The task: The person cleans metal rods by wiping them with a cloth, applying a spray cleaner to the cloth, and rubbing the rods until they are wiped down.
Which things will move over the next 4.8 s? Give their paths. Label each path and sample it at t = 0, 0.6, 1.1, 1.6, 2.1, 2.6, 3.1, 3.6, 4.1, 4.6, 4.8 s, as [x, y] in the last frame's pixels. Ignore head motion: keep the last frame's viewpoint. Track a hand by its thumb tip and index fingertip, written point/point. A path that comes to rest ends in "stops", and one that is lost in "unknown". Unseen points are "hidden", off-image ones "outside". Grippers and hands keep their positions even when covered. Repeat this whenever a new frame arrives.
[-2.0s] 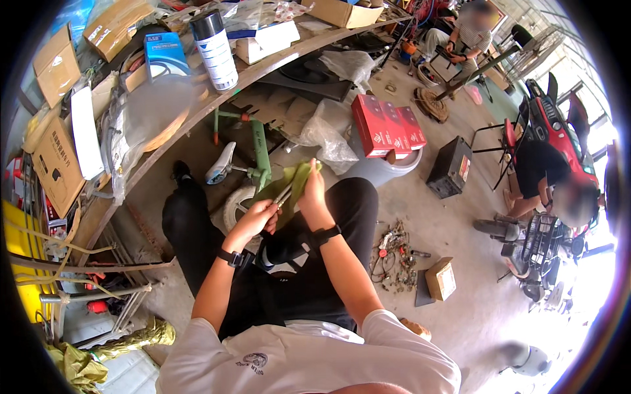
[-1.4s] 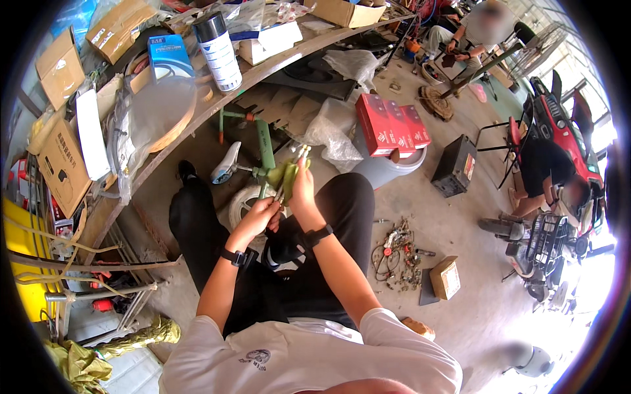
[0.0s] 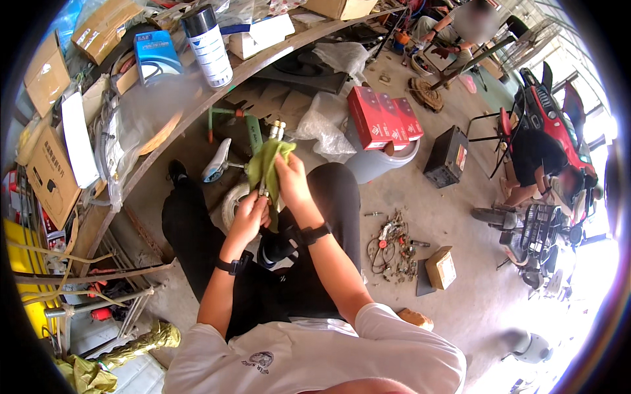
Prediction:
pair of silver metal rods: [266, 172] [277, 185] [273, 182] [268, 179] [259, 183] [264, 192] [267, 196] [277, 217] [274, 223] [281, 230] [285, 242]
green cloth: [266, 164] [285, 167] [275, 173] [266, 171] [258, 173] [262, 173] [270, 170] [281, 192] [279, 211] [282, 232] [302, 224]
left hand: [266, 198]/[267, 205] [274, 207]/[269, 213] [270, 205]/[263, 208] [260, 196]/[265, 203] [262, 198]/[263, 201] [261, 196]/[265, 203] [268, 204]/[268, 213] [278, 227]/[278, 237] [274, 232]/[274, 239] [278, 247]/[278, 250] [282, 254]/[276, 256]
right hand: [276, 153]/[268, 152] [290, 156]/[280, 154] [278, 162]/[270, 162] [275, 162]/[265, 161] [263, 165]/[256, 170] [274, 158]/[260, 160] [281, 156]/[267, 158] [294, 174]/[272, 178] [292, 188]/[271, 192] [296, 215]/[273, 216] [320, 210]/[292, 208]

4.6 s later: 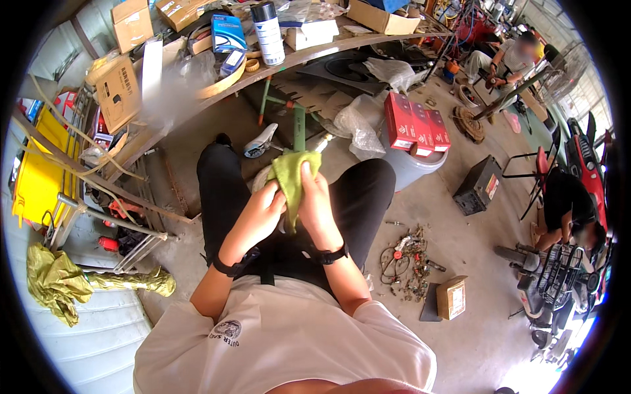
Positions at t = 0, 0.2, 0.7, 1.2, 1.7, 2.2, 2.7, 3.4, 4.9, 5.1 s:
pair of silver metal rods: [292, 175] [292, 184] [294, 178] [223, 182] [224, 165] [212, 151] hidden hidden [210, 85] [210, 85]
green cloth: [292, 176] [309, 171] [299, 179] [240, 215] [249, 210] [240, 213] [249, 208] [267, 190] [258, 168] [283, 176]
left hand: [285, 190]/[285, 196] [286, 195]/[281, 199] [268, 178]/[262, 185] [217, 155]/[230, 174] [238, 173]/[250, 181] [206, 128]/[217, 144] [213, 72]/[212, 71] [213, 81]/[208, 78] [257, 154]/[255, 150] [273, 188]/[275, 181]
right hand: [306, 163]/[288, 161] [327, 161]/[304, 155] [316, 165]/[295, 160] [237, 211]/[230, 215] [245, 198]/[239, 204] [237, 206]/[234, 217] [244, 196]/[240, 206] [282, 168]/[261, 169] [260, 181]/[272, 179] [262, 184]/[264, 173]

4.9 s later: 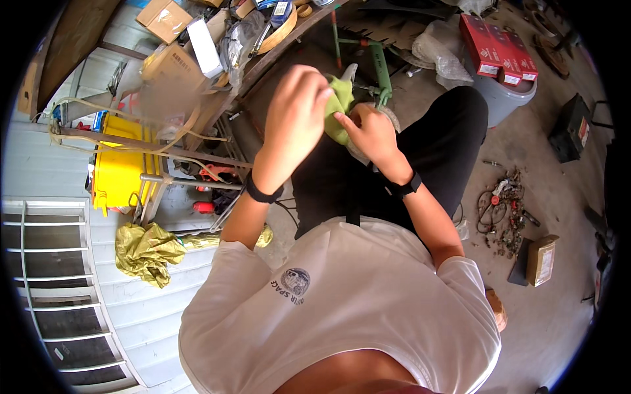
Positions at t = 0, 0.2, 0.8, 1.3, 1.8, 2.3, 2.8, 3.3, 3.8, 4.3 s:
green cloth: [337, 106] [364, 111] [382, 113] [367, 118] [374, 105] [380, 115] [388, 118] [393, 121] hidden hidden
left hand: [324, 89]/[320, 86] [348, 122]/[348, 114] [353, 158]/[353, 152] [361, 157]/[356, 148] [372, 139]/[370, 130] [380, 157]/[380, 154] [384, 167]/[385, 158] [305, 47]/[297, 34] outside outside
right hand: [341, 119]/[355, 117] [343, 121]/[344, 110] [369, 110]/[373, 91] [349, 121]/[352, 98] [354, 116]/[358, 99] [359, 113]/[361, 107] [378, 112]/[376, 109] [381, 122]/[383, 107] unknown

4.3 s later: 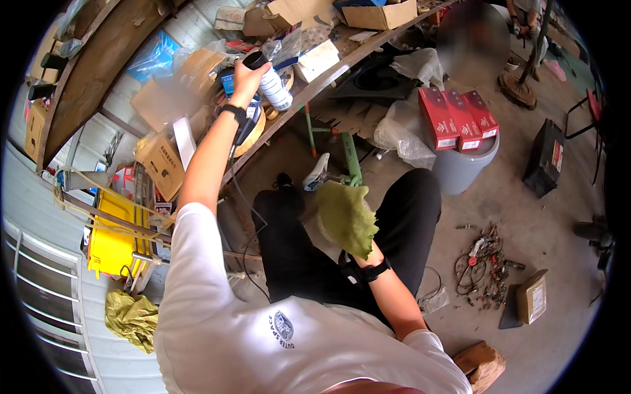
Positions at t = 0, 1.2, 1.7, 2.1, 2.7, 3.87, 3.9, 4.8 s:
green cloth: hidden [322, 252] [323, 257] [334, 251] [355, 240] [332, 240] [337, 237] [335, 249]
white spray can with black cap: [269, 83] [296, 213] [287, 246] [293, 258] [297, 272] [270, 279] [272, 278] [277, 264]
left hand: [270, 63]/[262, 60] [291, 260]/[269, 234] [281, 275]/[280, 257] [292, 278]/[300, 258] [296, 279]/[318, 273] [312, 291]/[296, 261] [314, 293]/[300, 260] [318, 282]/[307, 258]

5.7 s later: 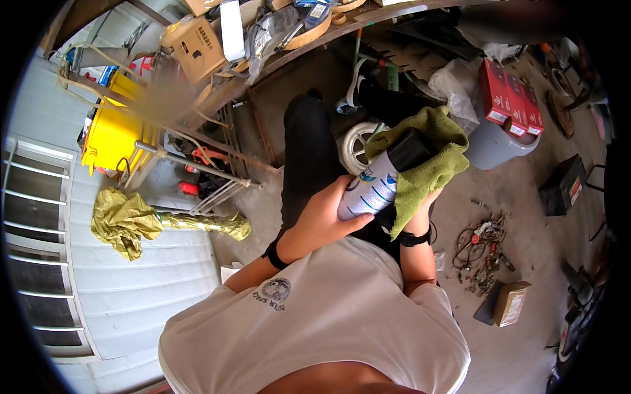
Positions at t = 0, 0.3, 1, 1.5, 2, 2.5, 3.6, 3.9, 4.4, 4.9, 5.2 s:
green cloth: [430, 163] [432, 161] [393, 169] [387, 169] [383, 167] [366, 166] [378, 163] [396, 153] [417, 165] [437, 163] [405, 176]
white spray can with black cap: [382, 177] [384, 176] [360, 175] [356, 174] [351, 173] [338, 175] [344, 168] [350, 181] [365, 181] [391, 166] [374, 167]
left hand: [367, 216]/[358, 181] [373, 216]/[361, 183] [354, 208]/[344, 182] [351, 208]/[340, 184] [350, 205]/[339, 184] [336, 203]/[327, 187] [320, 176]/[352, 183] [344, 197]/[340, 183] [346, 179]/[368, 201] [377, 204]/[373, 167] [351, 185]/[373, 194]
right hand: [409, 164]/[424, 146] [416, 161]/[425, 145] [383, 160]/[380, 146] [374, 161]/[374, 143] [370, 157]/[368, 141] [357, 153]/[354, 136] [369, 145]/[363, 139] [388, 142]/[386, 137] [407, 158]/[400, 139] [420, 152]/[427, 135] [416, 156]/[381, 140]

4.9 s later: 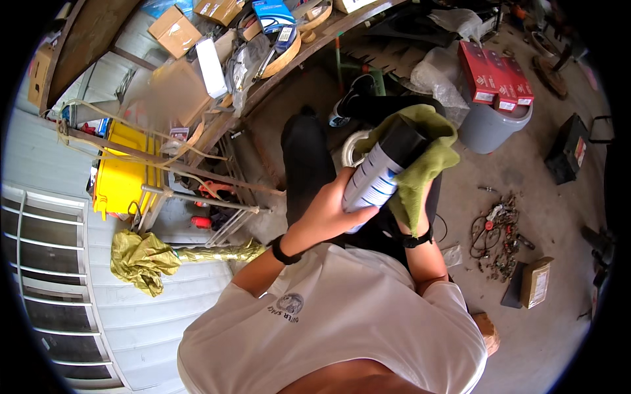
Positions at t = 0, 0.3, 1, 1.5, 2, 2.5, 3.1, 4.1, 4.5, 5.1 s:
green cloth: [426, 161] [398, 179] [296, 135] [319, 91] [414, 82] [394, 82] [392, 88] [397, 85] [405, 59] [403, 61]
white spray can with black cap: [381, 172] [364, 176] [281, 169] [304, 114] [400, 82] [379, 86] [388, 87] [386, 79] [355, 51] [323, 8]
left hand: [373, 212]/[365, 176] [340, 199]/[367, 203] [259, 190]/[306, 194] [290, 127]/[319, 127] [387, 79]/[407, 100] [371, 93]/[391, 100] [385, 107]/[391, 111] [384, 97]/[389, 87] [374, 73]/[360, 52] [339, 14]/[320, 9]
right hand: [406, 153]/[411, 134] [404, 158]/[368, 148] [283, 136]/[285, 114] [310, 84]/[307, 82] [421, 62]/[422, 60] [400, 63]/[403, 63] [397, 70]/[401, 71] [404, 66]/[400, 67] [421, 51]/[409, 45] [429, 51]/[411, 43]

